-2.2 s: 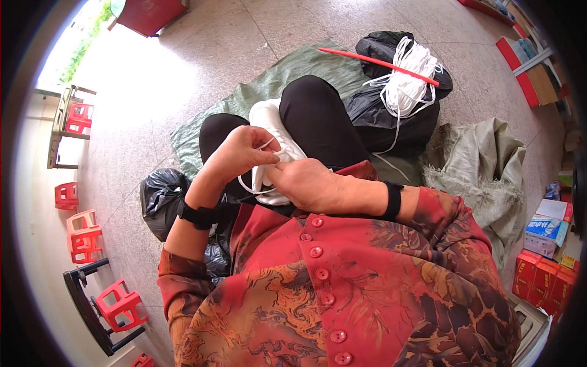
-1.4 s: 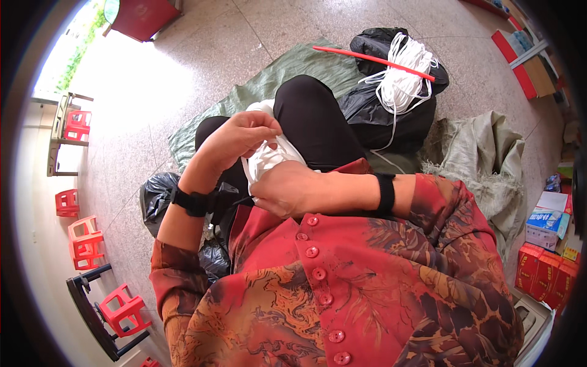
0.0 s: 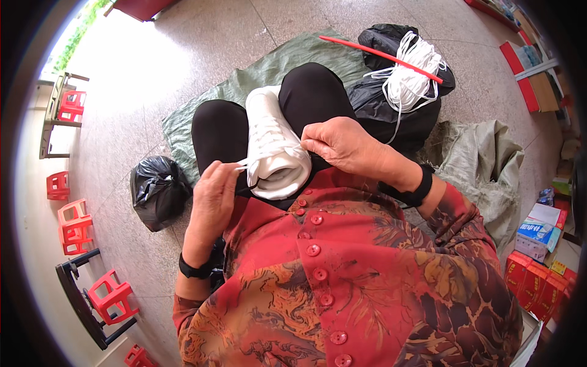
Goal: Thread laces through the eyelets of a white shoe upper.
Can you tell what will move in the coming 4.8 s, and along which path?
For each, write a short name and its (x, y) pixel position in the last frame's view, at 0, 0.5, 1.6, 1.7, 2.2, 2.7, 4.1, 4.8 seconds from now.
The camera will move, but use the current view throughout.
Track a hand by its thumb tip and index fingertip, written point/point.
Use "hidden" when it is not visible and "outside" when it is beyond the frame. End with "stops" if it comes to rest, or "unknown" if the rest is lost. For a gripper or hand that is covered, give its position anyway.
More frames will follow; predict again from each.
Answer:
white shoelace: (275, 150) (275, 150) (271, 152) (273, 152) (273, 149) (279, 149) (289, 178) (307, 170)
left hand: (235, 170)/(239, 167) (244, 167)/(248, 157) (244, 167)/(247, 163) (245, 167)/(249, 164) (253, 171)/(255, 156) (254, 177)/(258, 172) (283, 175)/(283, 161) (256, 157)/(252, 155)
right hand: (305, 146)/(311, 145) (305, 145)/(309, 142) (299, 152)/(306, 151) (299, 151)/(306, 151) (296, 150)/(303, 148) (295, 152)/(302, 150) (293, 212)/(300, 203) (343, 176)/(362, 189)

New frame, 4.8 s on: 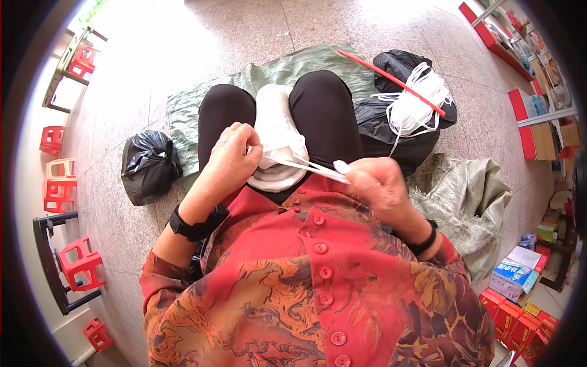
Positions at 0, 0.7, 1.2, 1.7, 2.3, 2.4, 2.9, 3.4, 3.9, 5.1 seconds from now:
white shoe upper: (277, 139) (275, 147) (277, 145) (278, 144) (269, 138) (270, 137) (283, 139) (279, 120) (275, 134) (260, 135)
white shoelace: (307, 166) (305, 166) (277, 171) (282, 166) (283, 155) (292, 143) (298, 95) (261, 162) (278, 138) (252, 135)
left hand: (258, 147)/(255, 144) (298, 124)/(294, 126) (305, 134)/(300, 136) (306, 129)/(306, 130) (254, 163)/(256, 155) (254, 166)/(258, 158) (262, 155)/(264, 145) (268, 151)/(279, 154) (264, 131)/(265, 132) (221, 150)/(224, 153)
right hand: (340, 177)/(355, 195) (323, 190)/(339, 194) (225, 252)/(252, 237) (227, 247)/(257, 238) (335, 166)/(366, 182) (342, 131)/(367, 157) (315, 67)/(330, 78) (267, 174)/(281, 177) (299, 122)/(295, 139) (283, 145)/(279, 146)

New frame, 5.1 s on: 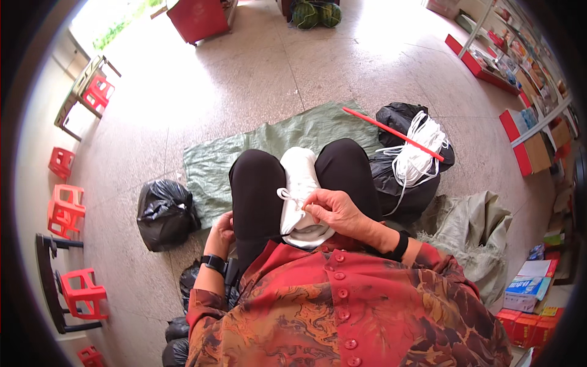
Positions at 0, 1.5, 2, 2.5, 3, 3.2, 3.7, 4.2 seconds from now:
white shoe upper: hidden (209, 216) (207, 205) (226, 187) (295, 203) (317, 204) stops
left hand: (250, 201)/(254, 204) (225, 217)/(226, 225) (193, 213)/(195, 222) (214, 206)/(220, 222) (259, 230)/(258, 230) (292, 222)/(279, 225) (303, 226)/(282, 202) (265, 202)/(266, 195)
right hand: (318, 203)/(314, 204) (313, 212)/(311, 210) (314, 232)/(315, 235) (244, 247)/(243, 235) (306, 222)/(292, 215) (337, 218)/(341, 201) (313, 209)/(324, 181) (393, 203)/(394, 201)

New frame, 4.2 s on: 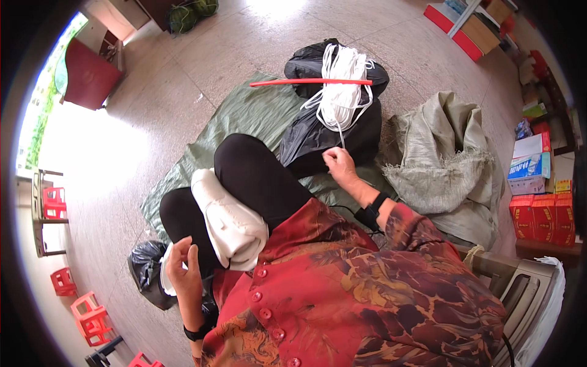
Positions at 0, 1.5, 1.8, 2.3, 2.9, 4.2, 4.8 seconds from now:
white shoelace: (340, 136) (241, 213) (251, 195) (214, 212) (211, 209) (210, 200) (204, 203)
left hand: (193, 248)/(190, 242) (142, 231)/(144, 244) (129, 262)/(130, 270) (209, 240)/(208, 237) (203, 229)/(205, 229) (200, 220)/(201, 216) (200, 220)/(201, 219)
right hand: (324, 157)/(325, 153) (300, 186)/(299, 179) (379, 128)/(375, 128) (277, 209)/(265, 202) (241, 200)/(236, 197) (227, 187)/(223, 185) (224, 196)/(219, 193)

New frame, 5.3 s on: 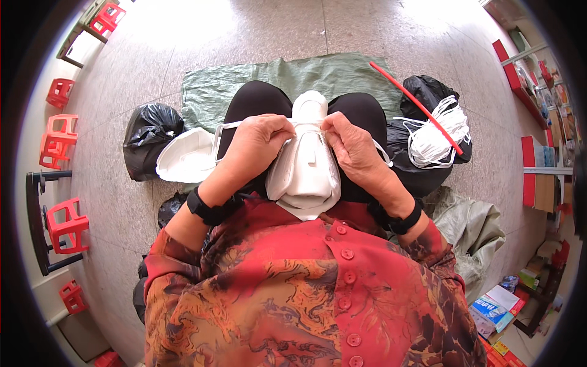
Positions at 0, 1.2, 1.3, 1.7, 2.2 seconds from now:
white shoe upper: (306, 158) (306, 160) (311, 156) (311, 160) (321, 166)
white shoelace: (305, 124) (299, 130) (318, 133) (249, 118) (254, 115)
left hand: (288, 135)/(292, 126) (294, 137)/(287, 124) (300, 140)/(289, 125) (318, 143)/(298, 124) (326, 143)/(325, 132)
right hand: (327, 134)/(327, 127) (314, 143)/(314, 136) (352, 141)/(359, 138) (333, 151)/(340, 136) (338, 148)/(330, 140)

